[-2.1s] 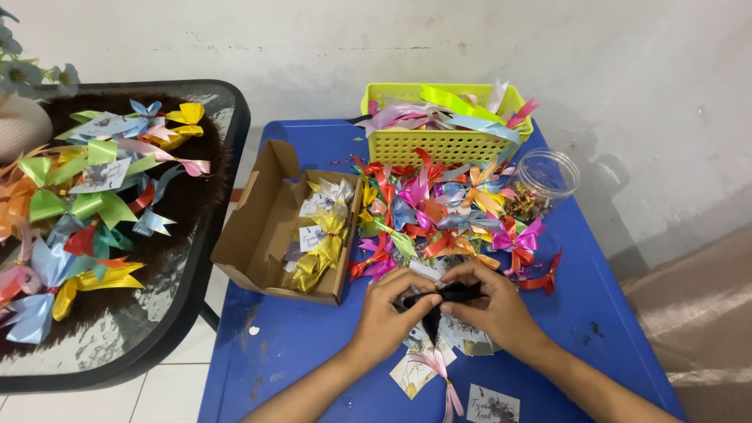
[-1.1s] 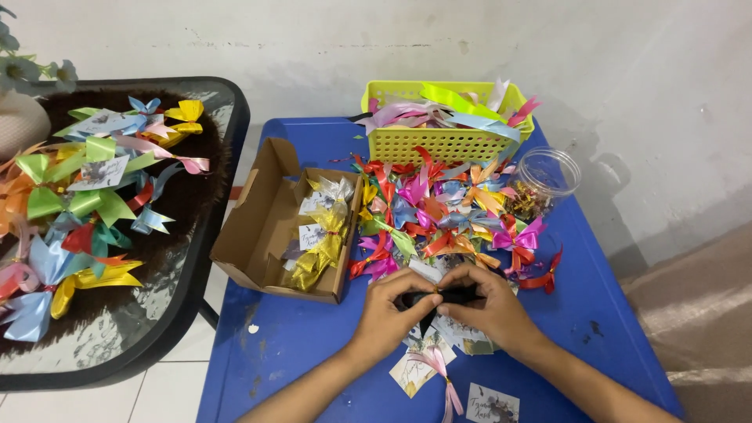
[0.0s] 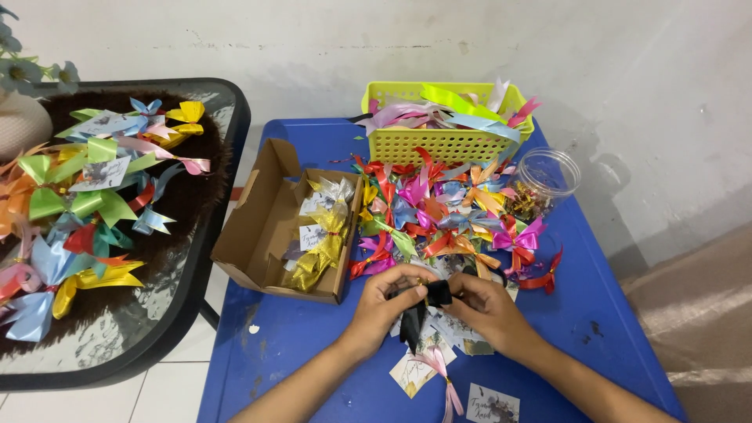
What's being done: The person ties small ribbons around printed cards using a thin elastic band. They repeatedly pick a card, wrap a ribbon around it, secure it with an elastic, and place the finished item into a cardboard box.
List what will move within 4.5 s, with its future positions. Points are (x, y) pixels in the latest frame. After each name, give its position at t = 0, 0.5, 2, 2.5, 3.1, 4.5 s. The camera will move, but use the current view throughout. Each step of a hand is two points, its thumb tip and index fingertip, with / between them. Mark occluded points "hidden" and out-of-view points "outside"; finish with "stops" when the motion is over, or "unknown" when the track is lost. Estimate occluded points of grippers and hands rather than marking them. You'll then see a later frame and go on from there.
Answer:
black ribbon bow: (428, 298) (427, 294) (438, 293) (435, 289) (433, 306) (427, 316)
left hand: (426, 288)/(433, 281) (422, 280)/(419, 280) (430, 288)/(423, 288) (425, 282)/(419, 283) (434, 291)/(430, 290) (440, 297)/(432, 298)
right hand: (440, 302)/(439, 306) (443, 298)/(449, 308) (441, 304)/(440, 274) (445, 300)/(445, 276) (450, 303)/(450, 296) (439, 307)/(436, 305)

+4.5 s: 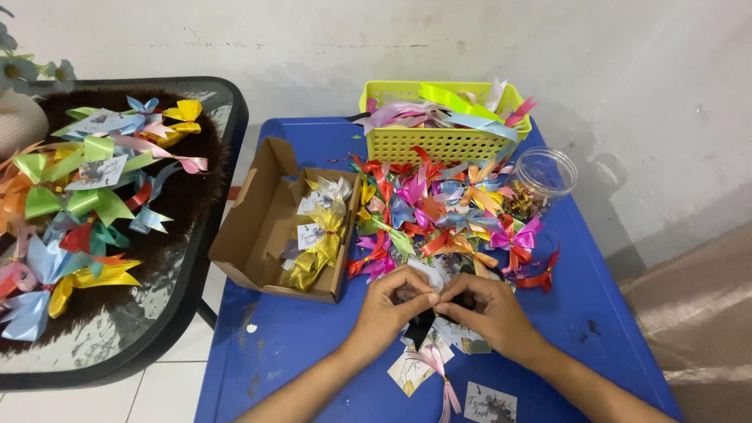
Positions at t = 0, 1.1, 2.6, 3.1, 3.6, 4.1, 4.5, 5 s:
black ribbon bow: (425, 315) (429, 312) (437, 303) (458, 320) (451, 315) (447, 308) (447, 308) (442, 303)
left hand: (438, 296)/(430, 297) (439, 296)/(435, 295) (441, 301)/(442, 303) (446, 308)/(444, 308) (439, 301)/(437, 300) stops
right hand: (438, 307)/(435, 305) (434, 315)/(433, 308) (448, 293)/(448, 296) (444, 294)/(444, 299) (445, 296)/(438, 293) (444, 299)/(433, 284) (443, 299)/(439, 291) (441, 296)/(438, 289)

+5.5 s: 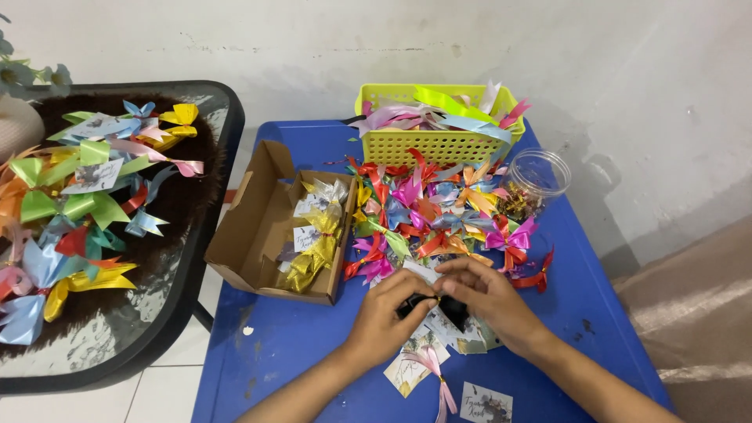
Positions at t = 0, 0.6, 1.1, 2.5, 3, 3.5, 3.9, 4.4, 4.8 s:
right hand: (444, 285)/(434, 271) (440, 295)/(441, 276) (436, 301)/(435, 268) (437, 298)/(433, 286) (437, 298)/(432, 286) (434, 296)/(429, 291) (438, 293)/(430, 292) (437, 295)/(435, 294) (435, 296)/(435, 296)

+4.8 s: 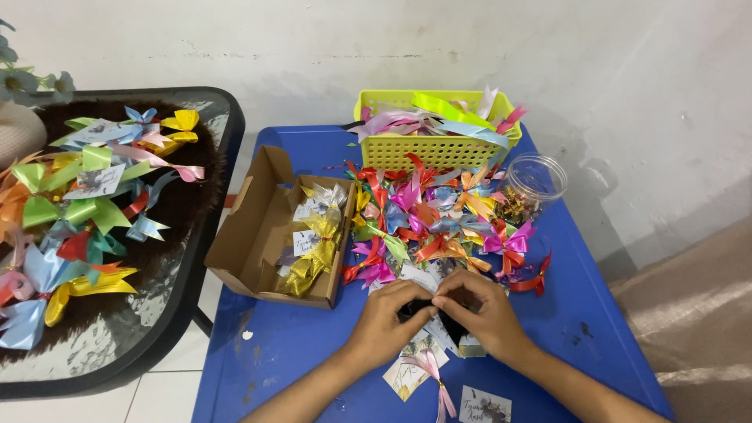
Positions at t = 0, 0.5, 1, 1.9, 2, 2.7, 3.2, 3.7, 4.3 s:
black ribbon bow: (438, 314) (438, 313) (419, 283) (412, 277) (413, 277) (419, 283) (443, 319) stops
greenish printed card: hidden hidden (497, 336) (491, 335) (490, 333) (489, 293) (466, 283) (456, 287) (447, 289)
left hand: (438, 308)/(436, 305) (436, 307)/(436, 306) (411, 281)/(409, 282) (405, 277)/(402, 280) (406, 278)/(404, 280) (414, 283)/(411, 284) (439, 317)/(437, 310) stops
right hand: (435, 299)/(435, 299) (437, 296)/(438, 300) (474, 265)/(469, 270) (496, 355)/(465, 304) (488, 353)/(462, 295) (482, 306)/(472, 298) (467, 293)/(462, 259) (459, 295)/(451, 266) (447, 296)/(439, 260)

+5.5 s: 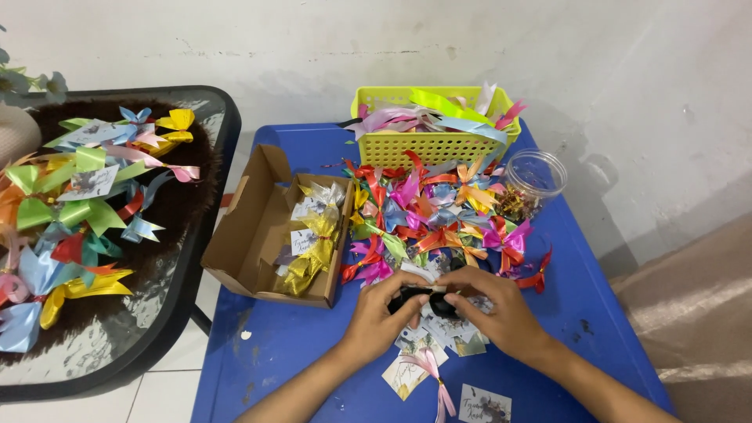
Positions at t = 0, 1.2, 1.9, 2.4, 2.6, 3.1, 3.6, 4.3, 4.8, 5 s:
greenish printed card: (435, 288) hidden hidden hidden hidden hidden (427, 323) (426, 323) (429, 329) (430, 330)
left hand: (427, 298)/(429, 289) (426, 293)/(435, 289) (426, 295)/(430, 283) (435, 303)/(431, 295) (434, 303)/(432, 296) (433, 302)/(434, 296) (432, 298)/(434, 299) stops
right hand: (447, 298)/(435, 280) (445, 301)/(439, 302) (442, 304)/(437, 296) (440, 306)/(435, 302) (438, 307)/(434, 294) (439, 302)/(434, 296) (440, 304)/(433, 296) (439, 311)/(433, 300) (438, 301)/(439, 304) (440, 299)/(441, 303)

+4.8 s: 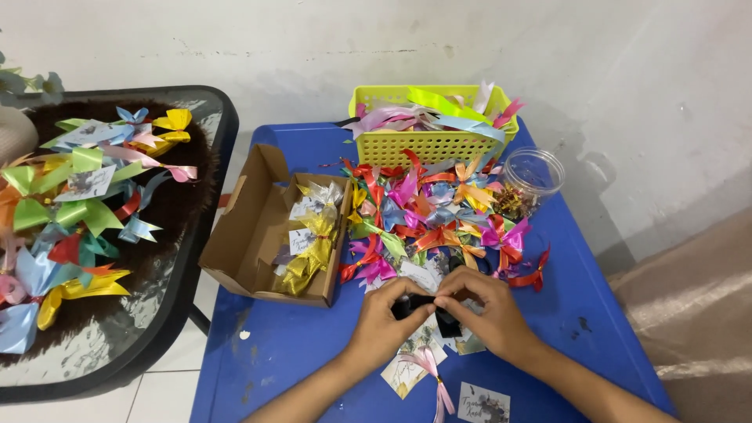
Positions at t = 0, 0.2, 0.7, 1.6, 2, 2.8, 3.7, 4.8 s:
black ribbon bow: (430, 309) (430, 307) (445, 281) (324, 184) (319, 195) stops
greenish printed card: (428, 329) (429, 330) (437, 300) (313, 187) (299, 203) stops
cream card with pink ribbon: (412, 369) (412, 369) (412, 369) (412, 369) (412, 369) (412, 369) (412, 369) (377, 316)
white floral thank-you card: (484, 404) (484, 404) (484, 404) (484, 404) (484, 404) hidden hidden (457, 344)
left hand: (435, 307)/(429, 304) (436, 308)/(428, 301) (418, 292)/(417, 270) (422, 296)/(427, 289) (421, 309)/(437, 304) (538, 394)/(509, 357) (539, 362)/(501, 379) (453, 355)/(459, 343)
right hand: (437, 301)/(438, 304) (438, 298)/(440, 302) (458, 272)/(451, 272) (356, 200)/(345, 177) (344, 202)/(332, 191) (556, 49)/(548, 37) (486, 69)/(471, 67) (472, 77)/(460, 71)

